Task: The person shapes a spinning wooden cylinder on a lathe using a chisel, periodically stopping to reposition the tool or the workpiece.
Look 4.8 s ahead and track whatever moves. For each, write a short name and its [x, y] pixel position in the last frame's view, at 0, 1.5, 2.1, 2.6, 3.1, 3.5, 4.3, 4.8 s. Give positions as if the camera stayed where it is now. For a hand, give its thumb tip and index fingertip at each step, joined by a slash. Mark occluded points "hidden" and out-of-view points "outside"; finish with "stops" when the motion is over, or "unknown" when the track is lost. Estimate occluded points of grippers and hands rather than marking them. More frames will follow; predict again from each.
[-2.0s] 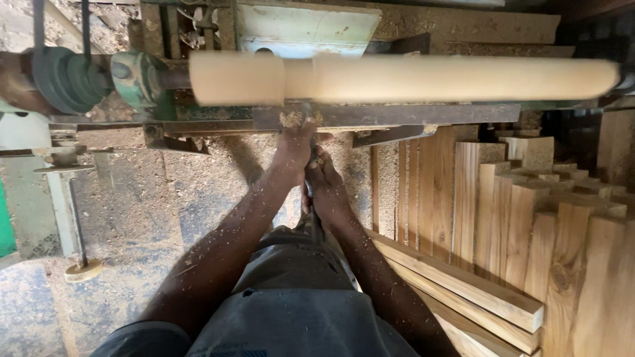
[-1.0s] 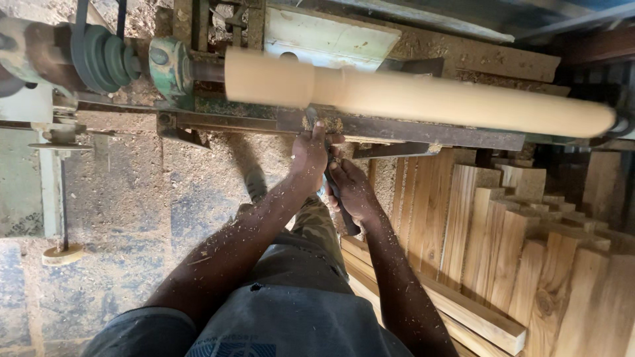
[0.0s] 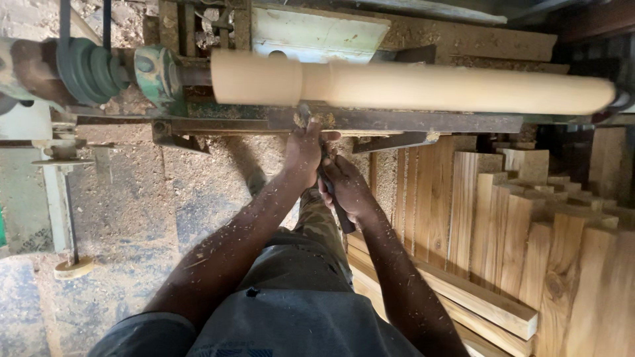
long dark-handled turning chisel: [323, 171] [446, 194] [491, 181] [493, 179] [496, 180] [490, 179] stops
left hand: [314, 124]/[327, 138] [452, 165]/[450, 172] [499, 141]/[495, 148] [495, 137]/[501, 147] [490, 135]/[498, 148] [478, 137]/[482, 142] [505, 138]/[501, 151] [494, 142]/[499, 152]
right hand: [326, 158]/[320, 174] [452, 212]/[445, 222] [507, 174]/[493, 186] [507, 170]/[496, 184] [507, 171]/[498, 185] [504, 170]/[496, 187] [496, 177]/[485, 186] [503, 172]/[488, 184]

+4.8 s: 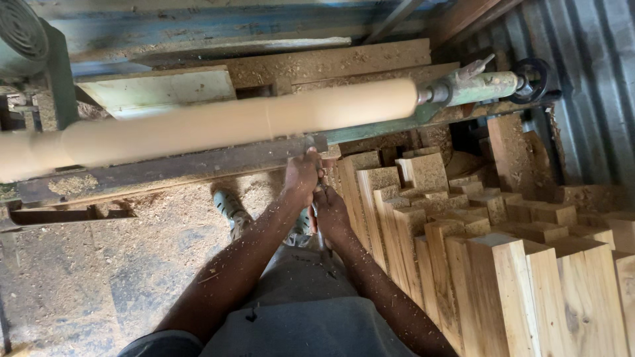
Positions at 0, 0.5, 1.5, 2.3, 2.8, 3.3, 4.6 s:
left hand: [313, 154]/[323, 162] [306, 149]/[318, 162] [293, 152]/[307, 161] [314, 155]/[322, 167] [310, 149]/[322, 164] [305, 148]/[315, 161] [309, 152]/[320, 165]

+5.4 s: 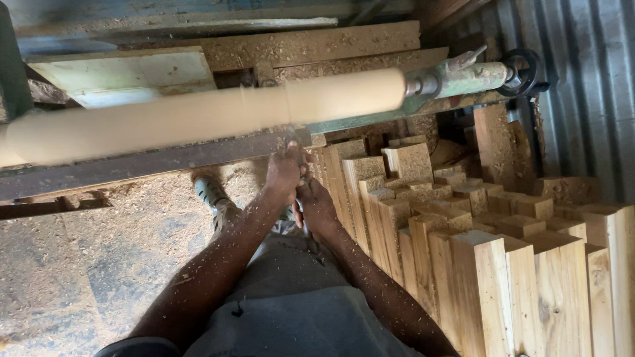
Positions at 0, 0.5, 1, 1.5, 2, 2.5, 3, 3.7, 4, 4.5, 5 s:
left hand: [292, 145]/[307, 163] [292, 144]/[303, 154] [287, 145]/[303, 155] [274, 146]/[292, 150] [279, 146]/[292, 156] [294, 147]/[306, 156] [293, 145]/[305, 156] [290, 144]/[307, 160] [289, 142]/[305, 158] [289, 148]/[302, 154] [284, 145]/[298, 148]
right hand: [299, 177]/[289, 192] [299, 179]/[295, 194] [307, 179]/[307, 194] [296, 180]/[296, 198] [289, 180]/[284, 198] [294, 186]/[283, 189] [296, 180]/[285, 182] [297, 178]/[287, 178] [295, 178]/[285, 188] [297, 179]/[289, 192] [305, 172]/[301, 183]

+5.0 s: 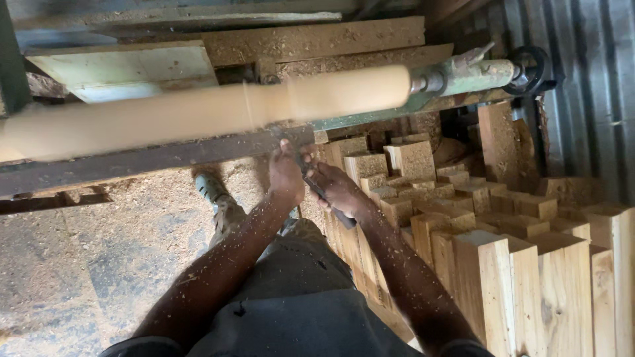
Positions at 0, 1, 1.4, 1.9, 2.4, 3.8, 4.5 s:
long dark-handled turning chisel: [311, 179] [296, 183] [298, 183] [299, 183] [299, 183] [288, 187] [303, 185]
left hand: [290, 143]/[304, 147] [300, 142]/[310, 152] [297, 143]/[307, 153] [294, 143]/[307, 152] [296, 143]/[308, 158] [284, 142]/[294, 156] [307, 161]/[301, 152]
right hand: [312, 171]/[307, 181] [300, 179]/[289, 189] [300, 177]/[288, 190] [300, 177]/[289, 188] [300, 176]/[289, 186] [286, 178]/[280, 193] [298, 188]/[290, 173]

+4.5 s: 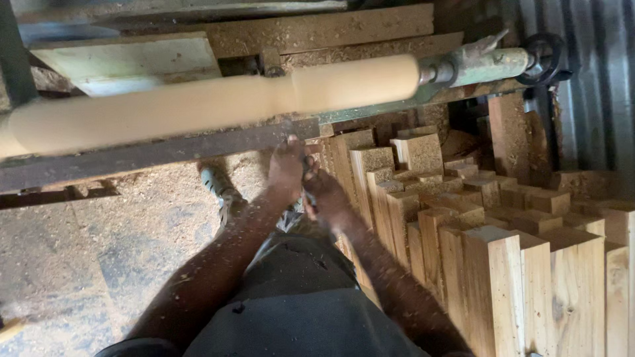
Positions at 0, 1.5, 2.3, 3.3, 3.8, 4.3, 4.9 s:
long dark-handled turning chisel: [306, 180] [299, 180] [308, 179] [282, 186] [315, 176] [297, 182] [321, 173]
left hand: [310, 156]/[304, 147] [299, 138]/[308, 155] [285, 138]/[297, 143] [283, 137]/[296, 145] [294, 135]/[308, 144] [297, 130]/[303, 149] [298, 134]/[318, 138]
right hand: [301, 185]/[293, 169] [302, 176]/[291, 175] [306, 171]/[301, 184] [280, 172]/[274, 186] [317, 164]/[310, 179] [298, 171]/[288, 187] [321, 169]/[316, 178]

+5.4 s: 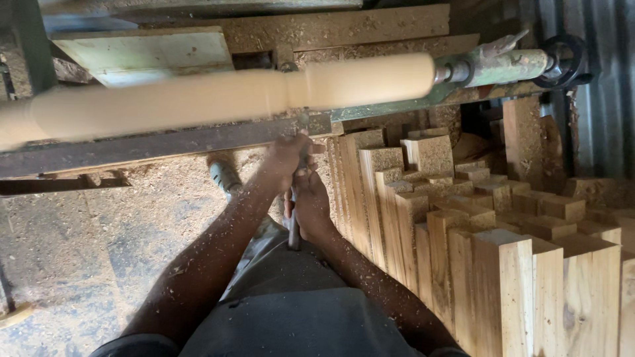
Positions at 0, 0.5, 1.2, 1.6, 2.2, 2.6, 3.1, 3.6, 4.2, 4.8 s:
long dark-handled turning chisel: [298, 180] [304, 178] [317, 176] [311, 176] [304, 178] [330, 175] [319, 177] [318, 178] [309, 179] [299, 182]
left hand: [307, 136]/[311, 151] [306, 131]/[313, 141] [311, 131]/[318, 143] [311, 149]/[310, 136] [306, 133]/[312, 143] [316, 131]/[326, 136] [306, 130]/[315, 145] [309, 131]/[319, 146] [297, 132]/[311, 144] [306, 133]/[312, 152]
right hand: [300, 170]/[289, 178] [306, 165]/[294, 171] [314, 168]/[309, 184] [322, 172]/[311, 179] [305, 167]/[294, 176] [331, 163]/[327, 179] [318, 162]/[316, 187] [314, 164]/[313, 178] [307, 169]/[298, 184] [298, 171]/[285, 184]

